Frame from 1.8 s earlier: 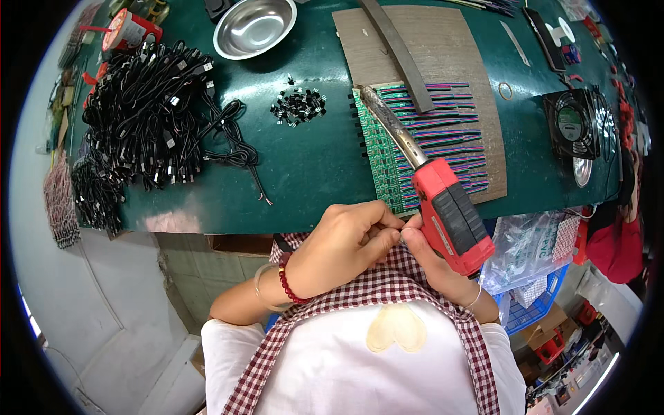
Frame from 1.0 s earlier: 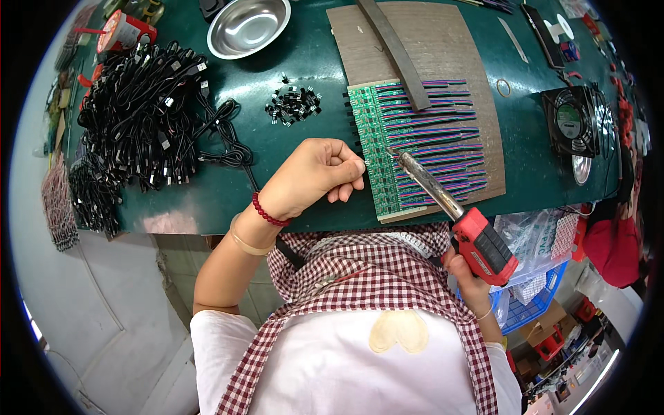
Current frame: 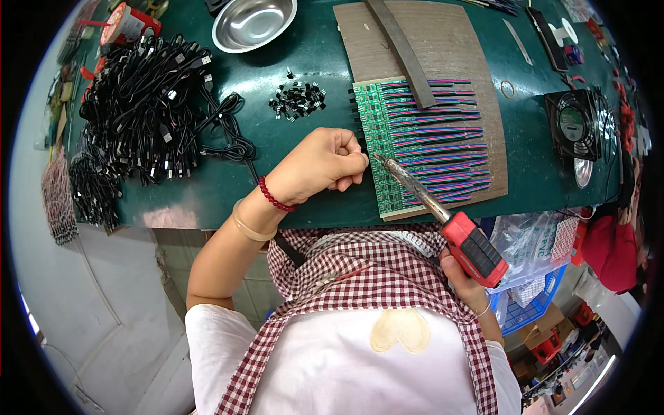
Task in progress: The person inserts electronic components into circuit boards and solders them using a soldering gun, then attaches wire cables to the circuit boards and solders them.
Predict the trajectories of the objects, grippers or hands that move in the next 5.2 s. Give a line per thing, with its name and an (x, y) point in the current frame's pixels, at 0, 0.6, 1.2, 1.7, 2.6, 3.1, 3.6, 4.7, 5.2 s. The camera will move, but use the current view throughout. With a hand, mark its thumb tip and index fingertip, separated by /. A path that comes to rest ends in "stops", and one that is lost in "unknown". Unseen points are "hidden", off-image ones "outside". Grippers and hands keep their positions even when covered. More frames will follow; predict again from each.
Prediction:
red soldering gun: (460, 228) (465, 234) (470, 232) (492, 228) (489, 215) (481, 226) (471, 232) (458, 240) (458, 237)
small black electronic component: hidden hidden hidden hidden (368, 184) (369, 172) stops
left hand: (367, 160)/(358, 165) (368, 161)/(357, 165) (367, 162)/(357, 166) (323, 108)/(312, 108) (361, 179)/(363, 175) (363, 169)/(364, 172) stops
right hand: (437, 263)/(444, 248) (438, 266)/(448, 251) (444, 263)/(451, 250) (461, 258)/(471, 229) (459, 248)/(465, 220) (455, 259)/(461, 233) (448, 265)/(454, 238) (437, 271)/(448, 259) (438, 266)/(452, 248)

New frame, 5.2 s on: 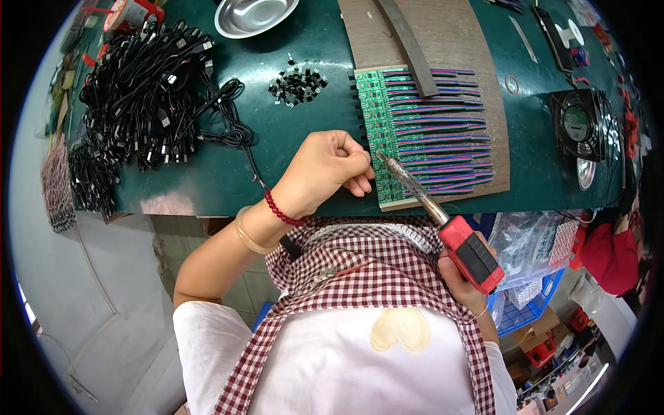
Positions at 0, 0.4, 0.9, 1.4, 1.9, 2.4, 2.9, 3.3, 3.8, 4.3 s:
red soldering gun: (458, 232) (455, 237) (463, 237) (482, 232) (496, 230) (450, 205) (472, 200) (474, 234) (462, 238) (456, 244)
small black electronic component: hidden hidden hidden hidden hidden (408, 241) (377, 189) (371, 169) stops
right hand: (437, 261)/(451, 243) (434, 265)/(449, 251) (437, 267)/(453, 245) (451, 261)/(459, 250) (464, 257)/(473, 239) (403, 254)/(414, 226) (432, 239)/(438, 227) (448, 266)/(453, 257) (440, 267)/(450, 252) (434, 273)/(450, 255)

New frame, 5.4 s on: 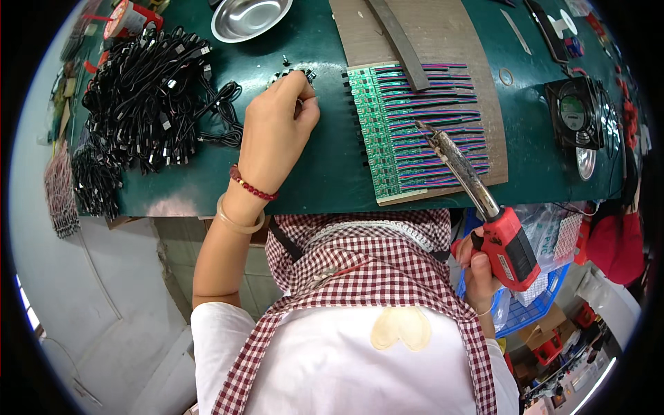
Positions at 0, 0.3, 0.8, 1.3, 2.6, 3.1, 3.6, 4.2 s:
red soldering gun: (501, 226) (494, 214) (441, 191) (479, 211) (472, 245) (489, 240) (502, 219) (429, 182)
small black electronic component: hidden (286, 140) (402, 236) (369, 180) (369, 172) stops
left hand: (309, 101)/(305, 99) (299, 129)/(297, 125) (397, 241)/(392, 234) (366, 179)/(360, 185) (366, 177)/(357, 178) (313, 107)/(303, 98) (312, 113)/(305, 110) (393, 239)/(383, 236)
right hand: (472, 258)/(469, 237) (466, 253)/(465, 216) (404, 246)/(412, 221) (450, 253)/(456, 234) (447, 275)/(452, 264) (466, 271)/(467, 253) (479, 257)/(472, 217) (401, 239)/(412, 208)

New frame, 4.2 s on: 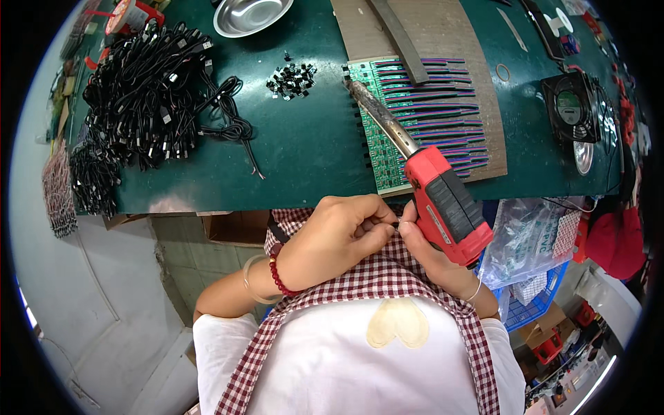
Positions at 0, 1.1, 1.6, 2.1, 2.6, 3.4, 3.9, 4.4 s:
red soldering gun: (430, 173) (461, 239) (471, 244) (494, 234) (497, 194) (440, 179) (462, 181) (477, 242)
small black electronic component: (396, 225) (371, 173) (372, 173) (371, 173) (371, 173) (371, 173) (371, 173) hidden
small black electronic component: hidden hidden hidden hidden (352, 153) (400, 226) (379, 208) (373, 183)
left hand: (395, 229)/(385, 227) (368, 179)/(361, 181) (371, 177)/(362, 179) (318, 108)/(309, 97) (348, 153)/(344, 140) (400, 226)/(397, 222) (373, 212)/(371, 214) (371, 183)/(363, 190)
right hand: (402, 231)/(413, 200) (445, 268)/(456, 253) (446, 276)/(454, 263) (471, 268)/(471, 235) (462, 236)/(468, 201) (403, 231)/(423, 195) (418, 235)/(432, 207) (457, 271)/(459, 261)

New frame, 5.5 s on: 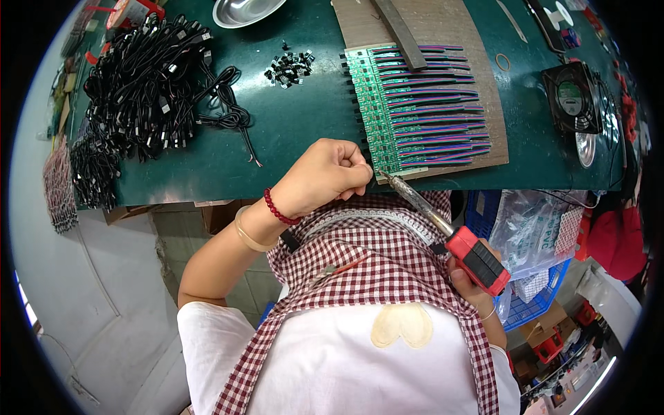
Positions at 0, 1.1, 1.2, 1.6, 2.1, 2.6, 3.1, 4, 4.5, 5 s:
red soldering gun: (463, 243) (492, 177) (493, 175) (486, 126) (389, 114) (401, 103) (440, 97) (389, 93) (493, 78) (447, 62)
coiled black cable: (228, 108) (222, 90) (221, 89) (214, 91) (220, 102) (225, 103) stops
left hand: (369, 173)/(362, 178) (229, 133)/(227, 132) (218, 114)/(218, 116) (298, 99)/(285, 104) (363, 201)/(353, 192) (354, 171)/(345, 177) (383, 192)/(370, 190) (355, 173)/(355, 169) (359, 147)/(357, 149) (374, 138)/(367, 140)
right hand: (446, 269)/(456, 253) (474, 216)/(481, 192) (474, 215)/(481, 189) (446, 184)/(451, 162) (371, 193)/(375, 160) (380, 193)/(403, 135) (395, 172)/(404, 145) (383, 161)/(400, 126) (448, 124)/(449, 127) (405, 137)/(410, 124)

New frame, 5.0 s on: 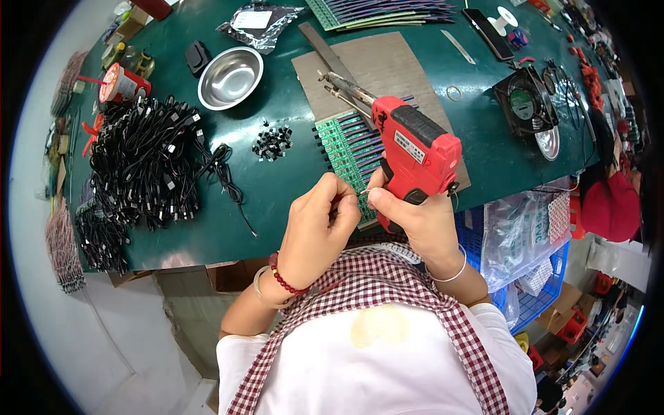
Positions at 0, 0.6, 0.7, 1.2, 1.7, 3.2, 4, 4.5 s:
red soldering gun: (398, 124) (395, 126) (394, 124) (432, 133) (422, 137) (420, 160) stops
left hand: (351, 198)/(346, 201) (352, 200)/(346, 197) (351, 199)/(345, 196) (320, 159)/(314, 155) (313, 130)/(307, 124) (316, 127)/(312, 124) stops
right hand: (374, 194)/(376, 182) (379, 191)/(377, 182) (376, 190)/(374, 181) (410, 188)/(412, 174) (412, 189)/(415, 179) (416, 202)/(420, 189) stops

